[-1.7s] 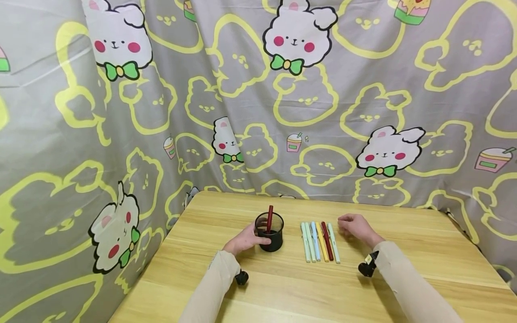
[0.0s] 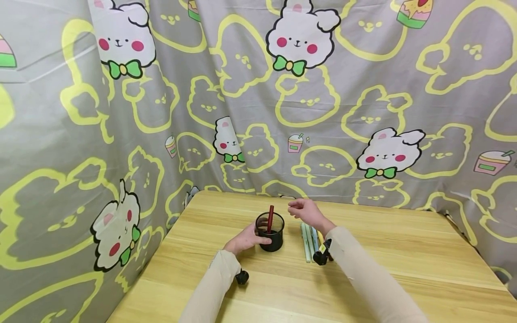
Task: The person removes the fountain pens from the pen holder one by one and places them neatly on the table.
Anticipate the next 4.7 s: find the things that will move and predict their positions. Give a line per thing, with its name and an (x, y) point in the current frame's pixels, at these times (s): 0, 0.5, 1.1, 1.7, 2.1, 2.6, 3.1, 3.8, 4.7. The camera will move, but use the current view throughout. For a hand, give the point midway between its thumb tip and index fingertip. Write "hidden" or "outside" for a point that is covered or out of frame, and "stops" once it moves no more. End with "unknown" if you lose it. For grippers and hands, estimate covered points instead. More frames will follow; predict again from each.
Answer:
right hand: (289, 208) (279, 208) (274, 209) (271, 208) (270, 208) (269, 209) (272, 210) (274, 211) (279, 203)

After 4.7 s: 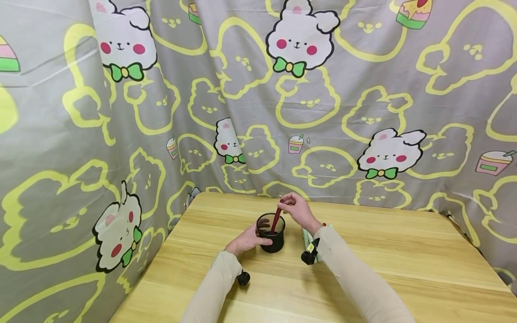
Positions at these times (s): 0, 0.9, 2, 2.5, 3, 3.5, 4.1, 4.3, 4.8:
dark red fountain pen: (276, 219) (286, 214) (319, 211) (338, 223) (352, 233) (355, 243) (351, 246) (349, 246) (347, 246)
right hand: (280, 203) (295, 194) (332, 193) (348, 203) (357, 213) (358, 221) (352, 226) (348, 225) (344, 226)

